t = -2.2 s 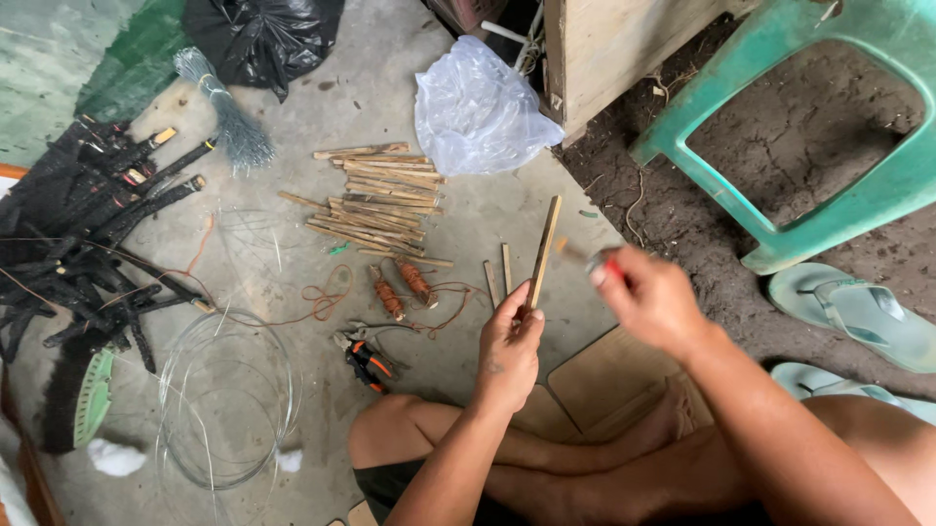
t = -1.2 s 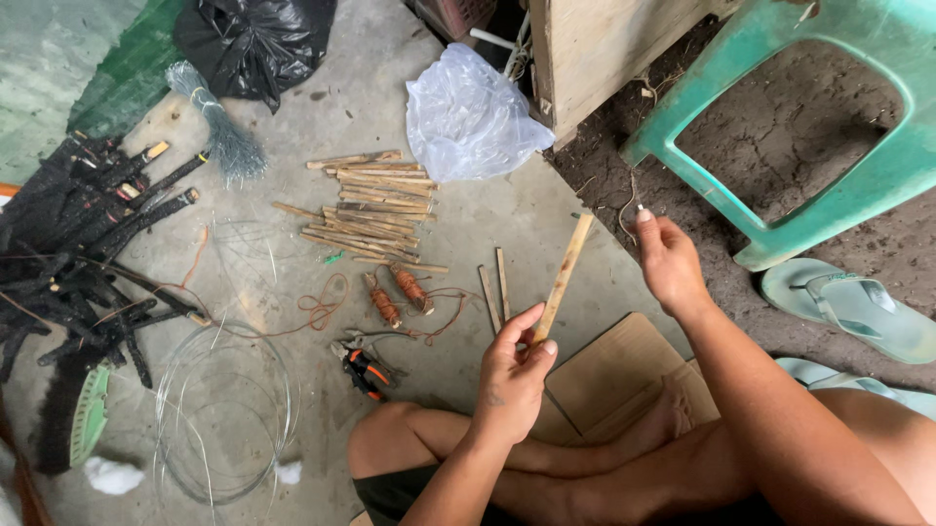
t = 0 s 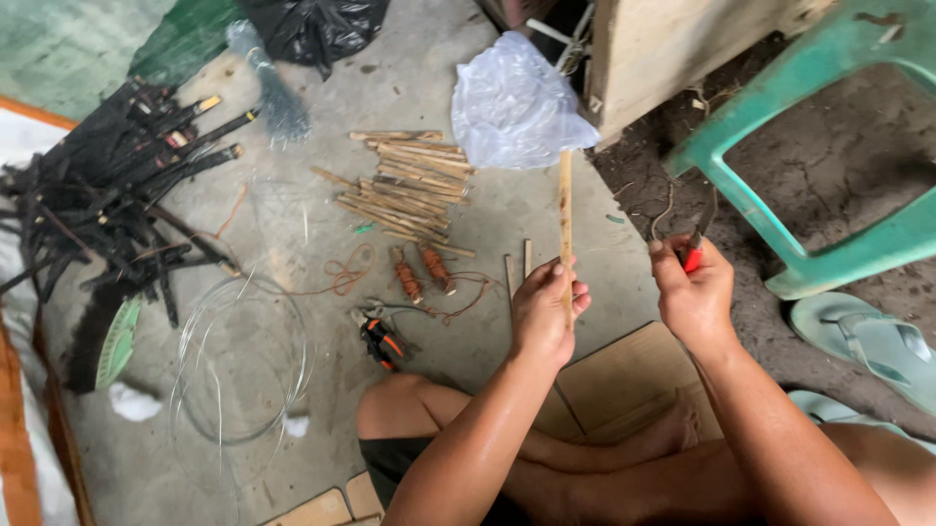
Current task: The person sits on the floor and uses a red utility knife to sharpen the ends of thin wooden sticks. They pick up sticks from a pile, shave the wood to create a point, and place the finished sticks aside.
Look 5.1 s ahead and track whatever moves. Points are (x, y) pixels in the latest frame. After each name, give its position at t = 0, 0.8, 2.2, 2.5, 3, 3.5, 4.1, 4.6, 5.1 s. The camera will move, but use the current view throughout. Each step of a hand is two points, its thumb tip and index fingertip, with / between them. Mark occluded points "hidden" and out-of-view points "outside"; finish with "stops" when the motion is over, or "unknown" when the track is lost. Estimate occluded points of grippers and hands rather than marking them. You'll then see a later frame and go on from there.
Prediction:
thin wooden stick: (566, 238) (553, 246) (570, 261) (584, 274) (584, 256) (586, 257) (589, 266) (586, 256) (595, 262)
red utility knife: (693, 254) (706, 232) (594, 292) (625, 251) (639, 240) (609, 270) (679, 210) (599, 289) (634, 235)
left hand: (562, 266)/(573, 259) (543, 277)/(547, 260) (555, 302)/(561, 274) (566, 318)/(572, 288) (566, 291)/(575, 269) (565, 296)/(574, 274) (569, 308)/(581, 285) (568, 296)/(577, 279) (571, 301)/(583, 277)
right hand: (652, 246)/(655, 256) (677, 231)/(686, 239) (580, 301)/(596, 292) (617, 250)/(634, 255) (640, 253)/(649, 266) (598, 278)/(620, 280) (675, 213)/(682, 235) (591, 299)/(610, 292) (626, 241)/(646, 246)

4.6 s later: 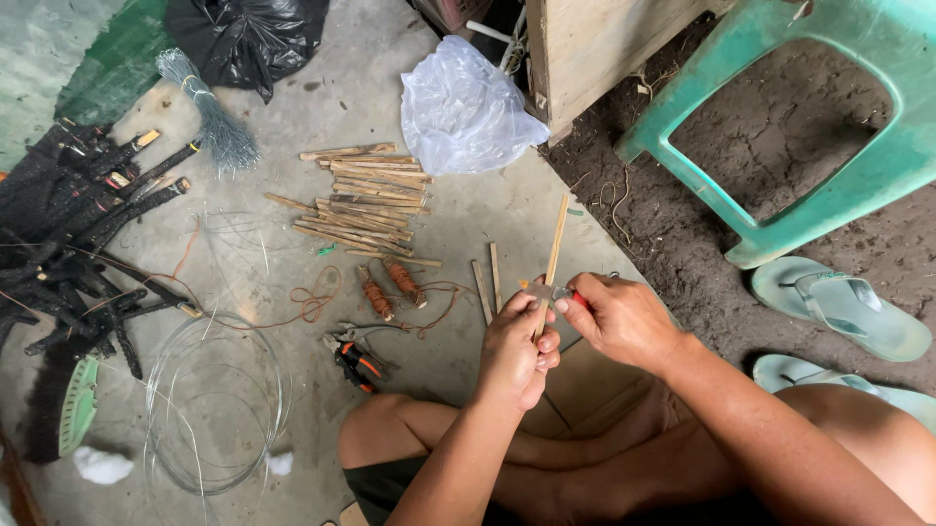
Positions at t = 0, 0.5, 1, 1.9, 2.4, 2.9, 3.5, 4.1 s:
thin wooden stick: (553, 264) (561, 270) (555, 258) (542, 251) (562, 273) (551, 252) (579, 299) (541, 229)
red utility knife: (567, 297) (597, 239) (580, 273) (567, 297) (596, 246) (579, 291) (656, 252) (602, 310)
left hand: (539, 306)/(546, 288) (542, 311)/(552, 286) (538, 300)/(547, 277) (534, 291)/(539, 265) (544, 310)/(553, 288) (535, 294)/(544, 272) (530, 307)/(544, 285) (537, 254)/(544, 237)
right hand: (561, 308)/(579, 299) (590, 246)/(609, 250) (572, 276)/(591, 271) (561, 303)/(578, 296) (590, 250)/(610, 255) (573, 300)/(590, 295) (626, 261)/(620, 261) (601, 265)/(590, 269)

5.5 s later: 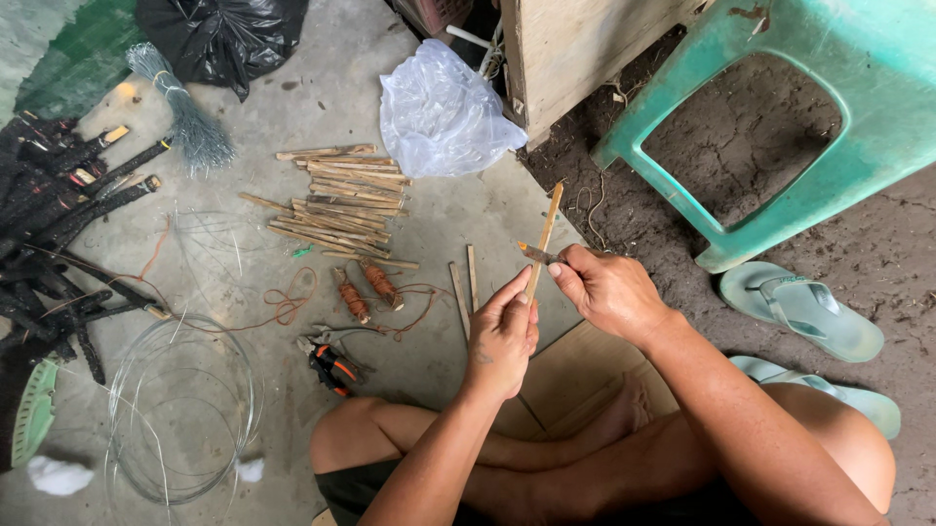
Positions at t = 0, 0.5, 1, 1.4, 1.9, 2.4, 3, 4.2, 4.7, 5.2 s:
thin wooden stick: (541, 251) (568, 266) (546, 252) (577, 272) (530, 244) (539, 250) (538, 244) (541, 258) (545, 255) (535, 249)
red utility knife: (553, 262) (640, 193) (566, 251) (640, 193) (530, 303) (549, 271) (581, 244) (547, 279) (625, 199) (545, 290)
left hand: (524, 298)/(535, 272) (537, 329)/(548, 298) (525, 298)/(536, 274) (541, 325)/(554, 298) (519, 293)/(522, 264) (523, 303)/(531, 276) (517, 282)/(527, 258) (518, 294)/(534, 285) (526, 305)/(544, 289) (523, 285)/(537, 268)
right hand: (554, 269)/(572, 273) (637, 196)/(642, 217) (566, 260)/(578, 263) (638, 195)/(646, 218) (536, 312)/(549, 309) (557, 276)/(573, 280) (587, 255)/(591, 266) (553, 289)/(566, 288) (628, 212)/(630, 231) (549, 298)/(558, 289)

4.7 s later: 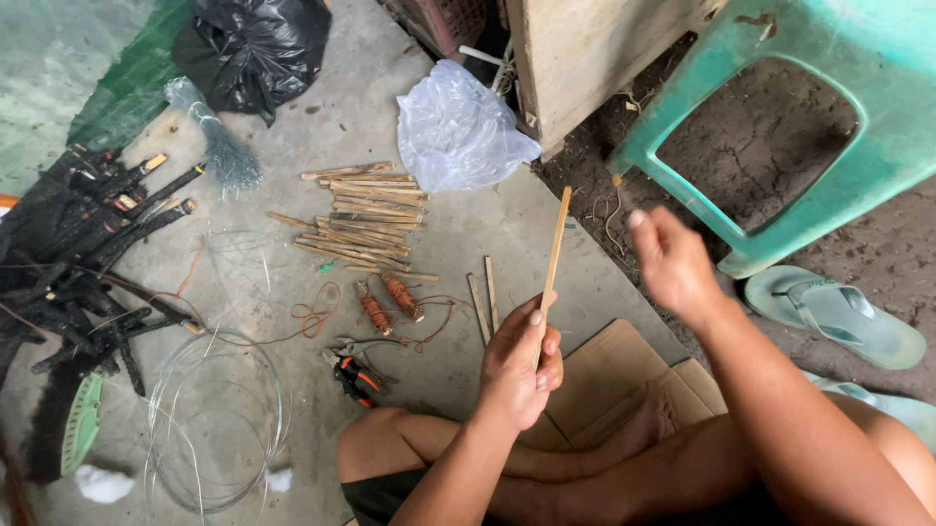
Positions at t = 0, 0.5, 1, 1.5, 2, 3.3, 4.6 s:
thin wooden stick: (553, 267) (544, 262) (558, 276) (550, 281) (534, 274) (584, 287) (529, 274)
red utility knife: (632, 209) (555, 301) (575, 261) (629, 208) (545, 317) (635, 233) (635, 277)
left hand: (536, 317)/(554, 301) (533, 298)/(547, 280) (539, 322)/(556, 296) (534, 324)/(551, 302) (517, 308)/(540, 285) (548, 330)/(569, 314) (437, 251)/(488, 250)
right hand: (635, 222)/(638, 241) (558, 309)/(568, 300) (579, 269)/(597, 272) (631, 218)/(634, 234) (551, 329)/(565, 326) (608, 222)/(612, 212) (595, 284)/(590, 276)

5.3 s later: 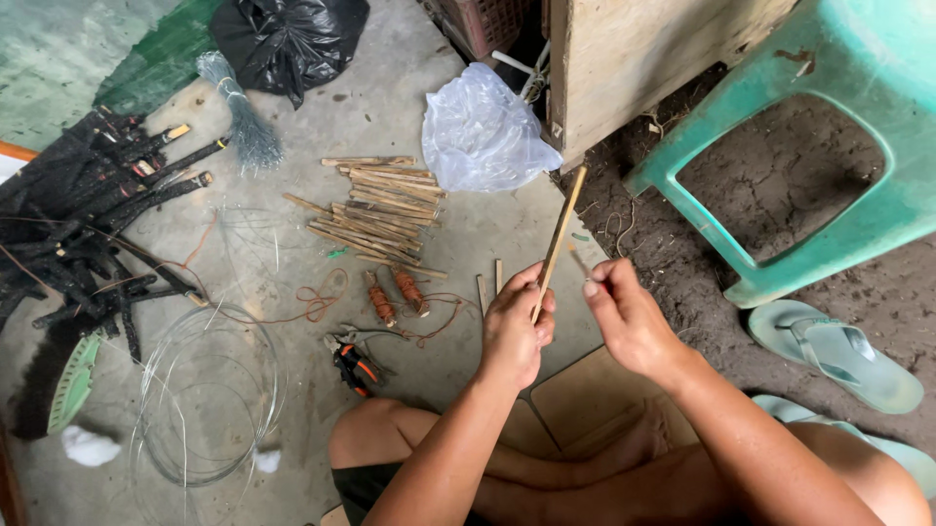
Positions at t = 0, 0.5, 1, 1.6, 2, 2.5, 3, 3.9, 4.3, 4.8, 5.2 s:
thin wooden stick: (557, 244) (561, 244) (576, 282) (555, 261) (560, 280) (556, 269) (554, 278) (548, 262) (568, 283) (556, 264) (560, 276)
red utility knife: (586, 272) (555, 305) (617, 236) (551, 313) (573, 267) (587, 277) (565, 289) (561, 308) (597, 246) (554, 304) (620, 248)
left hand: (535, 289)/(548, 268) (542, 304)/(548, 269) (545, 332)/(556, 303) (534, 310)/(544, 279) (535, 327)/(547, 299) (533, 311)/(545, 286) (530, 321)/(545, 294) (534, 306)/(548, 308) (548, 332)/(564, 312) (536, 314)/(549, 302) (537, 321)/(554, 301)
right hand: (589, 288)/(595, 286) (560, 317)/(578, 314) (618, 248)/(635, 261) (555, 322)/(572, 316) (577, 281)/(596, 284) (594, 289)/(606, 293) (567, 302)/(586, 300) (559, 318)/(571, 311) (603, 251)/(621, 259) (564, 314)/(579, 306) (624, 256)/(628, 270)

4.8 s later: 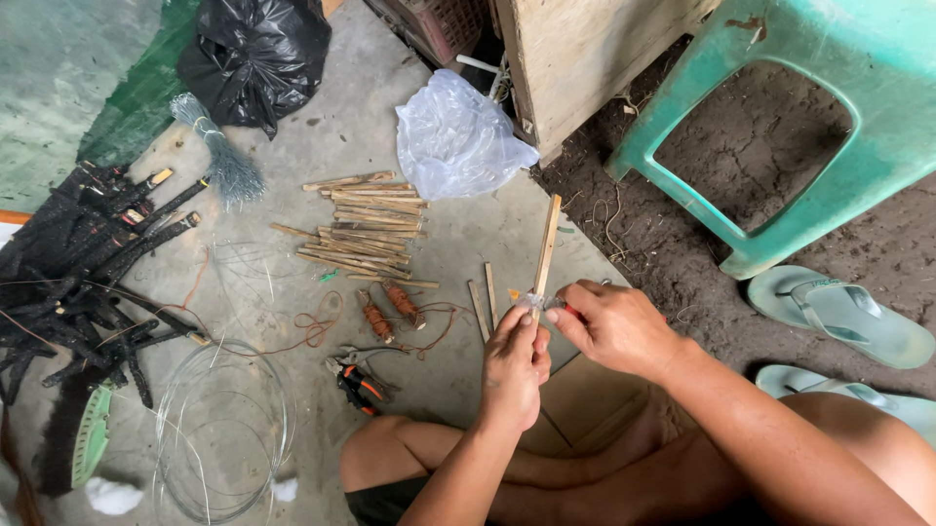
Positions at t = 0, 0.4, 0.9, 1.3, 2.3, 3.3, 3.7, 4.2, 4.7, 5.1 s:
thin wooden stick: (544, 266) (549, 278) (554, 279) (575, 288) (586, 331) (545, 301) (557, 315) (545, 298) (567, 300) (598, 309)
red utility knife: (544, 307) (605, 245) (566, 276) (654, 262) (628, 286) (556, 308) (578, 269) (593, 251) (607, 224) (641, 267)
left hand: (529, 318)/(542, 305) (530, 325)/(546, 303) (535, 325)/(548, 304) (547, 337)/(561, 322) (576, 378)/(594, 370) (526, 341)/(547, 323) (532, 353)/(555, 337) (519, 337)/(541, 319) (534, 342)/(557, 329) (571, 355)/(590, 350)
right hand: (555, 317)/(570, 307) (609, 252)/(617, 266) (572, 288)/(585, 288) (645, 225)/(628, 240) (597, 275)/(599, 277) (558, 319)/(578, 320) (581, 280)/(599, 287) (600, 262)/(615, 278) (611, 233)/(625, 246) (614, 244)/(618, 259)

